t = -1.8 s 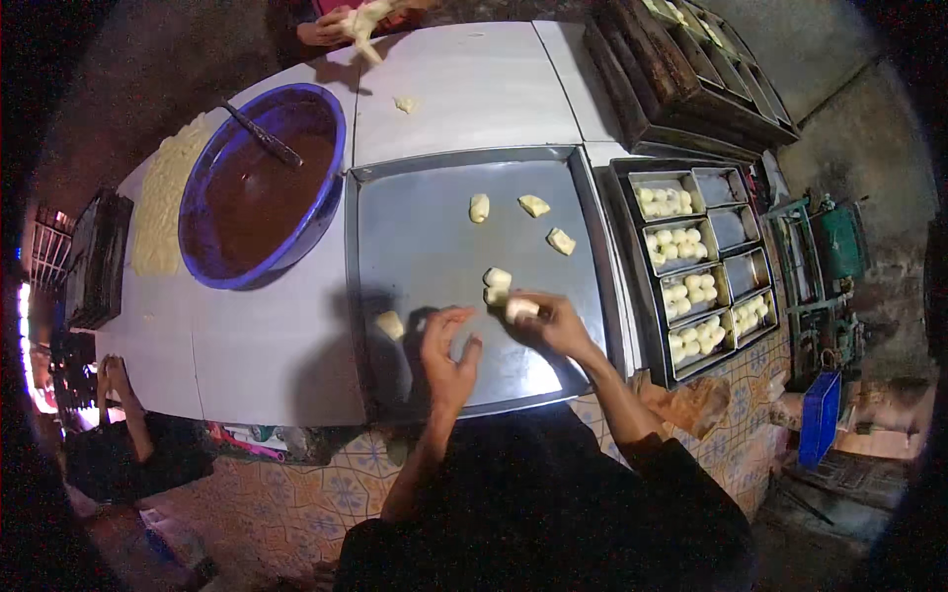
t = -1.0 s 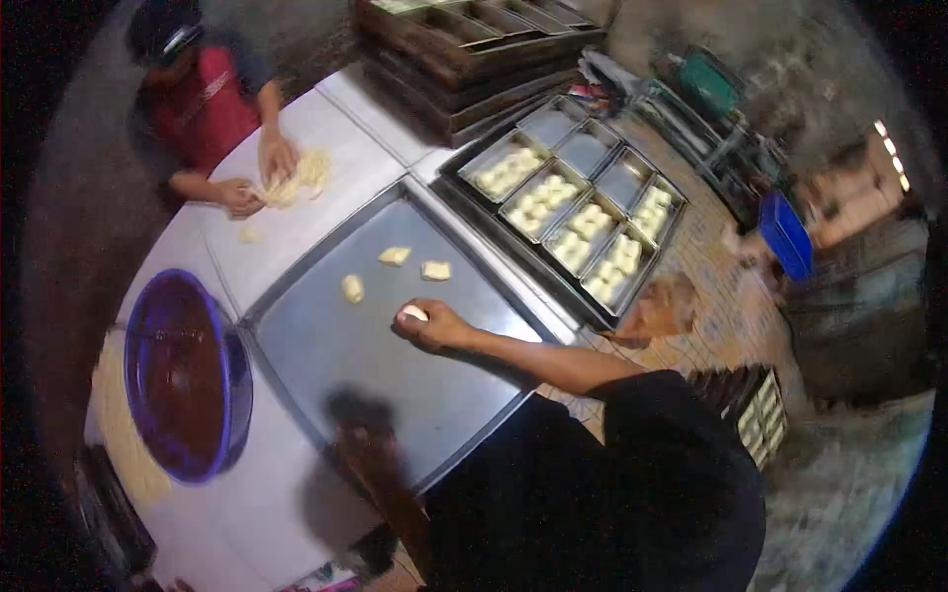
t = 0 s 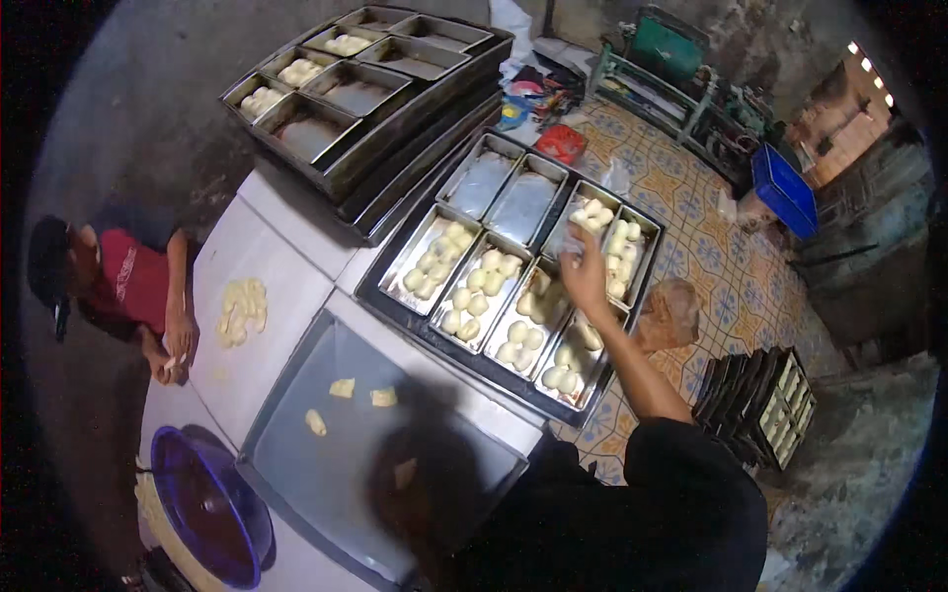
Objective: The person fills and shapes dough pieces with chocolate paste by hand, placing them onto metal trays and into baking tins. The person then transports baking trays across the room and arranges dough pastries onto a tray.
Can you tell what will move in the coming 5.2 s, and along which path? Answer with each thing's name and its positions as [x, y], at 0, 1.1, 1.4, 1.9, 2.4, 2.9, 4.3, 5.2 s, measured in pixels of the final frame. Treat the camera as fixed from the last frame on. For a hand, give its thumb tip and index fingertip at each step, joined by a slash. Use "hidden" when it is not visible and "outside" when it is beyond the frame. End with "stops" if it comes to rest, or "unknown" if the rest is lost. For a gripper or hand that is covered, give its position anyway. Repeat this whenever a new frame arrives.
dough piece: [404, 474] [230, 494] [235, 509] [334, 532] [398, 526] [371, 469] stops
dough piece: [384, 397] [384, 397] [384, 397] [384, 397] [384, 397] [384, 397] [256, 506] [375, 507]
left hand: [381, 471]/[359, 472] [205, 484]/[223, 480] [195, 495]/[240, 490] [354, 532]/[330, 516] [393, 514]/[364, 508] [361, 530]/[356, 524] [211, 486]/[248, 495] [366, 520]/[370, 509]
right hand: [554, 249]/[560, 224] [343, 544]/[318, 480] [337, 514]/[317, 477] [366, 525]/[346, 526] [384, 504]/[372, 487] [390, 416]/[366, 401] [341, 525]/[313, 472] [366, 517]/[355, 511]

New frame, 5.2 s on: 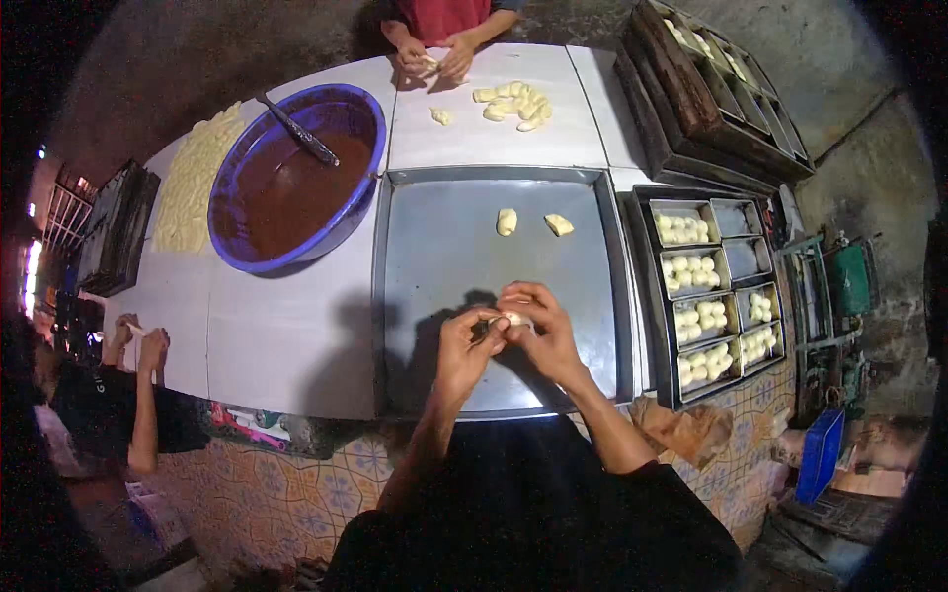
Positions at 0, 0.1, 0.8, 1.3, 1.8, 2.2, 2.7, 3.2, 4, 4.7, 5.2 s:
dough piece: [512, 318] [506, 341] [526, 301] stops
dough piece: [507, 222] [507, 222] [507, 222] [462, 265] [488, 315] [332, 177] [454, 272] [514, 323] [553, 307] stops
dough piece: [558, 223] [558, 223] [558, 223] [558, 223] [558, 223] [558, 223] [558, 223] [558, 223] [558, 223] [503, 306] [368, 190]
left hand: [505, 318]/[507, 315] [507, 319]/[506, 321] [445, 313]/[444, 307] [451, 299]/[448, 286] [459, 297]/[484, 291] [336, 154]/[342, 176] [391, 241]/[433, 245] [507, 324]/[508, 322] [480, 319]/[474, 305] [499, 312]/[500, 304] [329, 182]/[359, 180]
right hand: [511, 316]/[507, 302] [511, 329]/[506, 318] [542, 290]/[535, 273] [468, 277]/[469, 249] [466, 321]/[467, 277] [486, 299]/[489, 247] [482, 277]/[466, 274] [513, 325]/[509, 314] [574, 281]/[569, 256] [505, 289]/[498, 280] [486, 296]/[468, 254]

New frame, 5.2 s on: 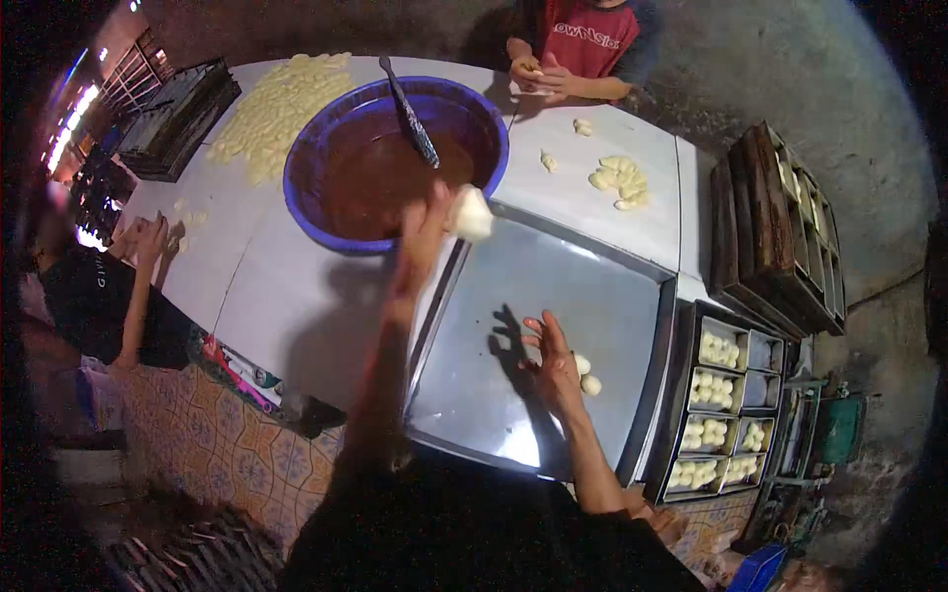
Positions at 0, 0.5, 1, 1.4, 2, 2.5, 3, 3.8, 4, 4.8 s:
dough piece: [470, 213] [486, 286] [542, 383] [550, 408] [581, 385] hidden hidden hidden hidden hidden
left hand: [440, 192]/[462, 198] [457, 238]/[491, 261] [532, 380]/[536, 364] [551, 400]/[547, 391] [556, 351]/[556, 349] [551, 345]/[557, 337] [651, 412]/[651, 412] [727, 459]/[738, 439] [733, 460]/[743, 445] [639, 483]/[640, 476]
right hand: [552, 363]/[539, 311] [536, 337]/[529, 318] [556, 375]/[556, 362] [563, 394]/[563, 379] [605, 383]/[596, 361] [583, 362]/[582, 353] [757, 428]/[753, 425] [744, 436]/[747, 422] [749, 441]/[756, 419] [649, 456]/[658, 436]

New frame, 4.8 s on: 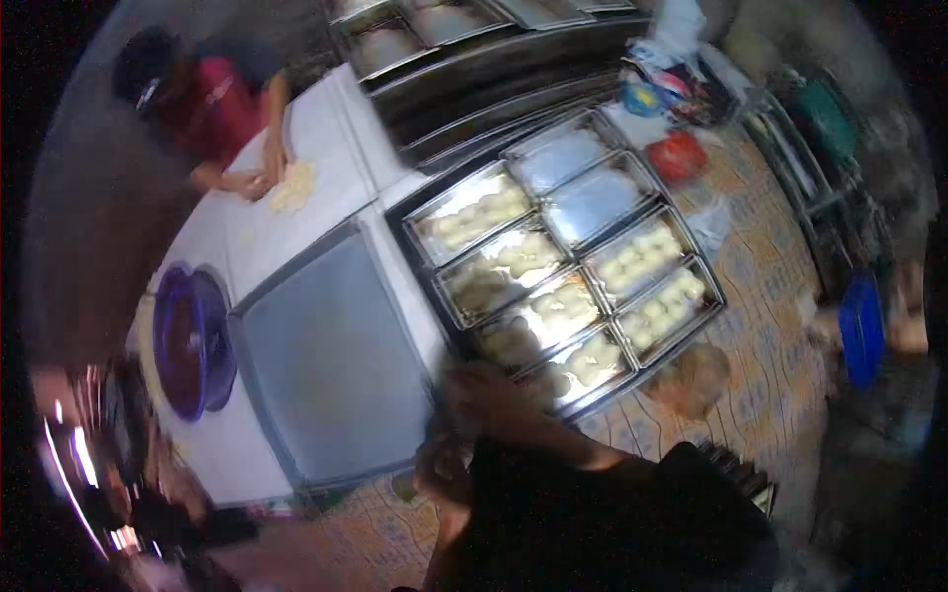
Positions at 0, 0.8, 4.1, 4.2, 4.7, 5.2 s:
large metal work tray: [333, 363] [413, 428] [210, 510] [210, 496] [212, 472] [212, 477]
metal tray of cut dough: hidden hidden [224, 543] [224, 543] [236, 523] [239, 536]
left hand: [452, 443]/[450, 434] [491, 578]/[475, 558] [266, 570]/[270, 567] [272, 565]/[277, 564] [282, 552]/[286, 555] [295, 569]/[292, 566]
right hand: [466, 400]/[460, 373] [556, 428]/[528, 384] [211, 520]/[216, 519] [213, 512]/[217, 507] [228, 496]/[221, 491] [248, 505]/[251, 503]

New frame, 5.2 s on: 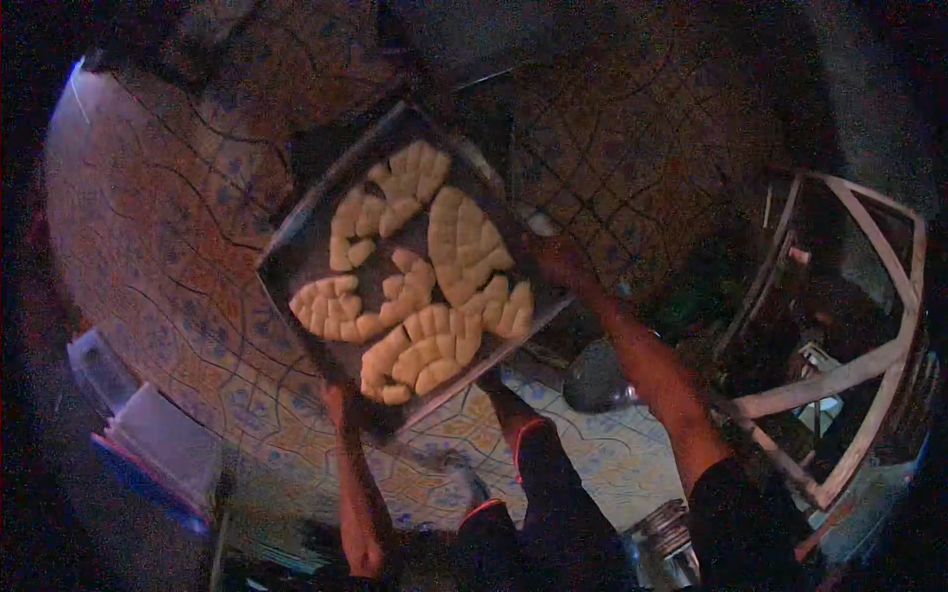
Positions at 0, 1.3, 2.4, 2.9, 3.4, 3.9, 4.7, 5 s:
metal tray of cut dough: [415, 274] outside [691, 547] [768, 503] [816, 447] [831, 433] stops
dough piece: hidden hidden hidden hidden hidden [835, 454] [846, 467] [859, 461]
left hand: [362, 384]/[347, 367] outside [730, 535]/[735, 525] [780, 501]/[786, 492] [830, 456]/[832, 447] [825, 464]/[836, 453] [844, 463]/[844, 457] [872, 458]/[865, 453]
right hand: [544, 238]/[536, 234] outside [614, 576]/[600, 574] [736, 542]/[728, 540] [793, 487]/[791, 484] [835, 457]/[838, 450] [855, 473]/[854, 462] [853, 473]/[856, 446]

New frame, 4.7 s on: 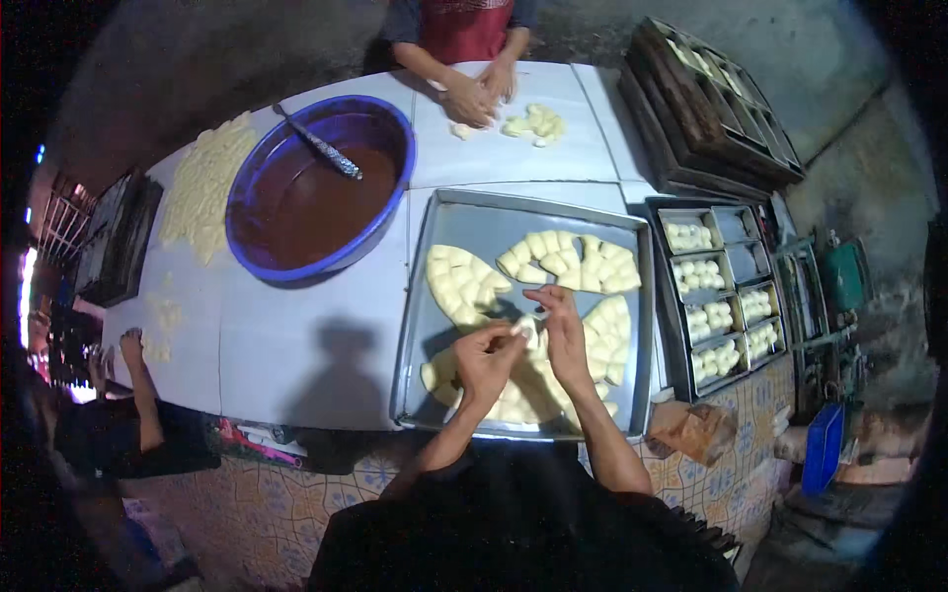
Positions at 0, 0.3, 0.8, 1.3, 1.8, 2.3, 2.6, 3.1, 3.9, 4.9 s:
dough piece: [524, 330] [506, 287] [390, 206] [482, 317] [508, 350] [520, 295] stops
dough piece: [530, 274] [530, 274] [530, 274] [530, 274] [530, 274] [529, 271] [506, 299] [481, 335] [403, 245] [510, 356]
left hand: [516, 332]/[513, 323] [394, 284]/[480, 266] [367, 180]/[379, 219] [480, 330]/[476, 310] [506, 342]/[502, 332] [461, 313]/[463, 300] [471, 307]/[474, 289] [438, 318]/[473, 309] [376, 209]/[404, 221] [515, 346]/[505, 320]
right hand: [541, 309]/[522, 301] [512, 325]/[500, 279] [489, 294]/[489, 270] [493, 330]/[490, 312] [507, 334]/[508, 309] [536, 288]/[536, 270] [508, 298]/[507, 286] [456, 340]/[454, 302] [470, 276]/[463, 259] [515, 341]/[509, 322]

